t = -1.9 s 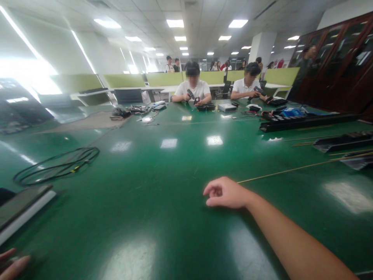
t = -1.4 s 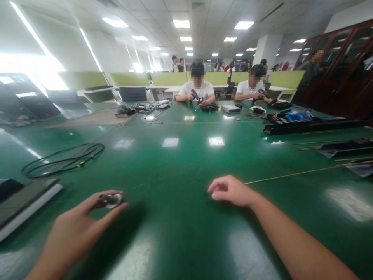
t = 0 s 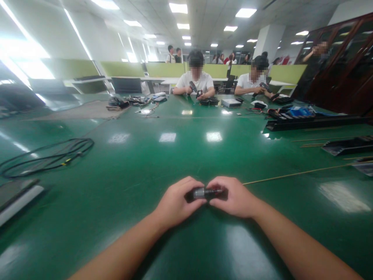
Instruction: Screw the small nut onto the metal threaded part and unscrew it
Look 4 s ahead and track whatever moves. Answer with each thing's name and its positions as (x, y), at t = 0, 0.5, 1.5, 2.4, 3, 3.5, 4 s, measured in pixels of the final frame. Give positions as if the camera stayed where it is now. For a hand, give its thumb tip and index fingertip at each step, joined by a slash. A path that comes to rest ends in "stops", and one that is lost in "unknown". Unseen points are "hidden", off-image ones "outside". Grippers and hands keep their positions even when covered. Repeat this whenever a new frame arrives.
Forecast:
small metal nut: (216, 193) (215, 192) (210, 192) (209, 192) (209, 191) (212, 188) (215, 185)
left hand: (203, 199)/(205, 190) (204, 198)/(207, 187) (207, 199)/(208, 189) (207, 198)/(207, 188) (205, 197)/(205, 187) (202, 194)/(203, 184) (201, 192)/(202, 182)
right hand: (213, 203)/(208, 193) (212, 201)/(207, 193) (211, 197)/(209, 195) (211, 196)/(208, 195) (212, 194)/(210, 194) (213, 193)/(213, 191) (214, 190)/(214, 189)

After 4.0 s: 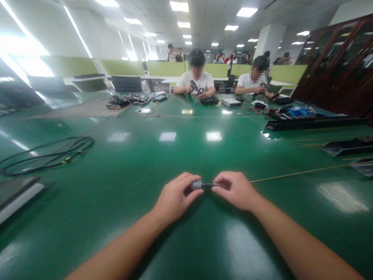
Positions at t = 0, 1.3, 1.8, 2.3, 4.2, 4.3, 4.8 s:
metal threaded part with cylindrical head: (201, 185) (121, 175) hidden hidden hidden hidden hidden
left hand: (200, 190)/(202, 181) (137, 178)/(133, 171) unknown

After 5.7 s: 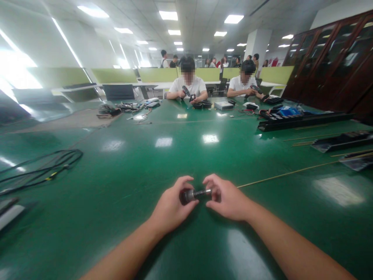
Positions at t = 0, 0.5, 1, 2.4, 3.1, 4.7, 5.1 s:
small metal nut: (212, 194) (210, 195) (206, 196) (204, 196) (202, 195) (201, 191) (201, 191)
left hand: (194, 201)/(193, 181) (195, 202)/(195, 193) (200, 204)/(199, 195) (200, 204)/(198, 187) (199, 202)/(197, 186) unknown
right hand: (210, 205)/(203, 186) (209, 203)/(203, 192) (208, 202)/(201, 194) (208, 202)/(201, 194) (203, 200)/(199, 198) (204, 196)/(202, 191) (205, 197)/(202, 192)

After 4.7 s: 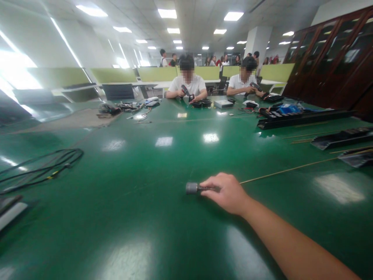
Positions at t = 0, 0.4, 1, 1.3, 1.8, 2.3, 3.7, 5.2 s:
small metal nut: (200, 188) (200, 189) (201, 190) (200, 192) (202, 191) (202, 191) (203, 190) (209, 184)

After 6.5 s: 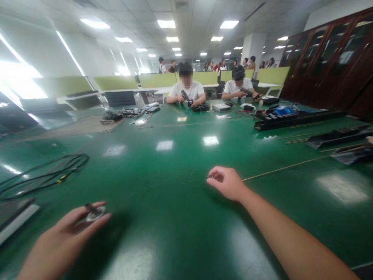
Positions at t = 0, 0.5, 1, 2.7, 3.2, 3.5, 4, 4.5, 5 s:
metal threaded part with cylindrical head: (94, 212) hidden hidden hidden hidden hidden (188, 183) (191, 190) (189, 186)
small metal nut: (209, 178) (207, 180) (206, 187) hidden hidden hidden hidden hidden hidden
right hand: (209, 181)/(209, 179) (207, 183)/(207, 181) (206, 190)/(207, 189) (204, 194)/(203, 191) (205, 194)/(203, 191) (205, 194)/(203, 191) (209, 186)/(204, 180) (209, 192)/(202, 184) (208, 193)/(202, 186)

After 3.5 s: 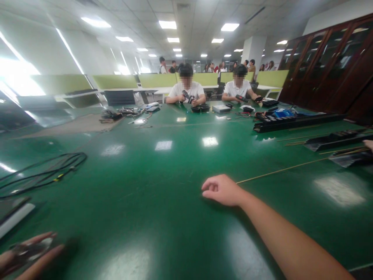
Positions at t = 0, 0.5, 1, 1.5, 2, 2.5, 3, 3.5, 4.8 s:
metal threaded part with cylindrical head: hidden (188, 184) (191, 191) (188, 186) (190, 181) (193, 188) (195, 192) (197, 194) (197, 194)
small metal nut: hidden hidden hidden hidden hidden (211, 187) (204, 192) (201, 193) (201, 194)
right hand: (204, 195)/(203, 192) (208, 187)/(204, 181) (208, 193)/(202, 185) (208, 194)/(201, 187) (207, 194)/(201, 187) (207, 195)/(200, 182) (204, 201)/(198, 191) (203, 199)/(198, 193) (202, 198)/(200, 197)

